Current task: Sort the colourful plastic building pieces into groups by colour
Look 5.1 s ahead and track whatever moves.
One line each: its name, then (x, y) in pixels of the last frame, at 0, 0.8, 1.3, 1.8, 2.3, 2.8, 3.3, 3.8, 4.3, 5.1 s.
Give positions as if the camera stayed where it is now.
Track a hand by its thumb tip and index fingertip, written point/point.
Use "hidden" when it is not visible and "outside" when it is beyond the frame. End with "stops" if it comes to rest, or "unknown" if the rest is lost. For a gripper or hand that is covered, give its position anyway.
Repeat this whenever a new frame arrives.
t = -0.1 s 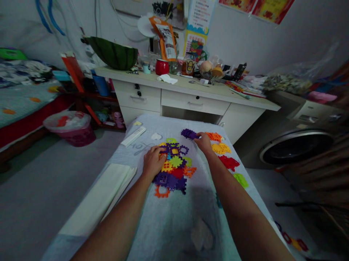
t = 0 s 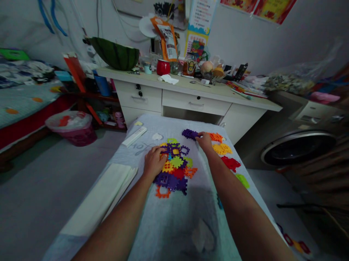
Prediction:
purple open frame piece: (184, 150) (184, 150) (182, 151) (186, 146) (192, 151) (195, 140) (190, 133) hidden hidden hidden
purple square frame piece: (175, 152) (175, 152) (176, 151) (183, 150) (184, 149) (184, 149) (184, 149) (185, 149) (190, 143) (195, 139)
right hand: (197, 138)/(197, 136) (197, 141)/(196, 137) (178, 157)/(176, 146) (190, 147)/(187, 149) (191, 152)/(197, 146) (192, 142)/(194, 139) (191, 135)/(190, 131) (183, 152)/(186, 145) (192, 145)/(190, 147) (194, 144)/(196, 137)

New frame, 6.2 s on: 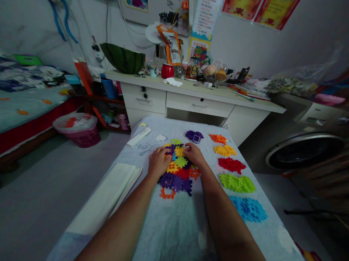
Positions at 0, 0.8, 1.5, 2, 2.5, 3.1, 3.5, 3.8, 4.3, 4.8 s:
yellow gear piece: (180, 152) (192, 151) (217, 147) (216, 148) hidden hidden hidden hidden hidden hidden
green gear piece: (182, 162) (182, 162) (182, 162) (182, 162) (180, 160) (191, 158) (232, 171) (241, 178) (240, 182) hidden
right hand: (184, 152)/(184, 147) (196, 155)/(193, 147) (219, 150)/(219, 146) (218, 148)/(216, 144) (182, 167)/(179, 157) (195, 155)/(193, 154) (234, 166)/(233, 167) (245, 175)/(243, 175) (245, 178)/(243, 177) (212, 182)/(208, 179)

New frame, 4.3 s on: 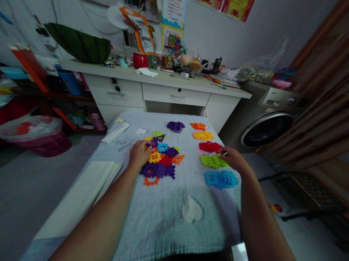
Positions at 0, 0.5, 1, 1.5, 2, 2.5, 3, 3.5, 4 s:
orange triangular piece: (179, 158) (179, 158) (179, 159) (181, 164) (195, 135) (195, 126) (193, 126) hidden hidden
right hand: (221, 156)/(219, 155) (192, 163)/(188, 162) (180, 165)/(177, 158) (183, 167)/(181, 165) (199, 137)/(200, 138) (199, 126)/(198, 125) (198, 126)/(195, 125) (192, 129)/(191, 128) (167, 138)/(162, 137)

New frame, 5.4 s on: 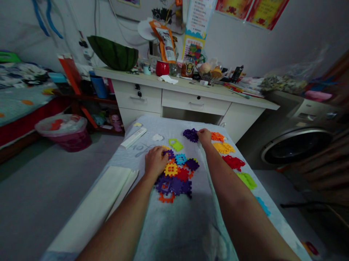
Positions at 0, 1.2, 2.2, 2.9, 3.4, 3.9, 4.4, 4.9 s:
purple square tile: (192, 165) (191, 157) (192, 144) (194, 136) stops
green open frame piece: (173, 143) (173, 143) (173, 143) (173, 143) (175, 147) (195, 155) (228, 177) hidden
right hand: (199, 134)/(198, 133) (195, 153)/(193, 152) (192, 148)/(193, 142) (180, 143)/(178, 139) (178, 153)/(175, 149) (195, 154)/(190, 151) (229, 170)/(228, 169) (214, 174)/(211, 167)

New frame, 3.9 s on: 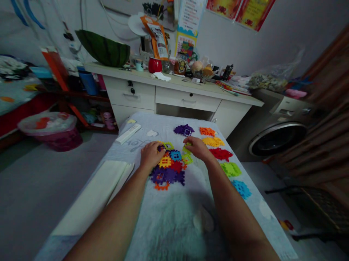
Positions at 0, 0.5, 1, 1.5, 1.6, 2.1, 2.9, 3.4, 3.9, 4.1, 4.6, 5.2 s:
green open frame piece: (188, 148) (216, 165) hidden hidden hidden hidden hidden hidden hidden hidden hidden hidden
green arched piece: (187, 159) (187, 159) (187, 159) (188, 159) (188, 158) (209, 161) (233, 168) hidden hidden hidden hidden hidden
orange square frame piece: (183, 165) (183, 165) (183, 165) (183, 165) (183, 165) (183, 165) (183, 165) (185, 164) (187, 165) (189, 165) (190, 166) (203, 147)
left hand: (164, 149)/(163, 145) (163, 150)/(162, 146) (161, 149)/(160, 145) (162, 150)/(160, 147) (162, 150)/(160, 147) (163, 150)/(160, 147) (161, 149)/(159, 147) (160, 149)/(159, 147) (160, 150)/(160, 146) (168, 156)/(162, 146) (167, 187)/(162, 155) (160, 151)/(158, 147)
right hand: (187, 147)/(183, 144) (218, 160)/(217, 159) (204, 164)/(202, 158) (190, 165)/(189, 164) (192, 163)/(191, 163) (217, 157)/(213, 156) (240, 164)/(236, 162) (190, 172)/(188, 163) (193, 162)/(190, 164) (194, 162)/(192, 158) (193, 174)/(190, 160) (205, 152)/(203, 146)

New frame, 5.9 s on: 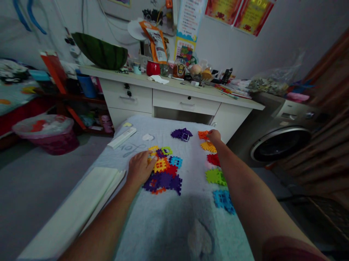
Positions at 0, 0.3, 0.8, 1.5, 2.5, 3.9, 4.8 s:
blue square tile: (176, 162) (176, 162) (175, 161) (184, 159) (223, 195) (236, 201) (236, 201)
purple hollow square piece: hidden hidden hidden (175, 161) (175, 161) (175, 161) (180, 142)
right hand: (209, 136)/(208, 134) (209, 135)/(207, 132) (182, 164)/(177, 158) (191, 162)/(187, 160) (227, 201)/(219, 185) (187, 176)/(179, 167) (184, 139)/(181, 140)

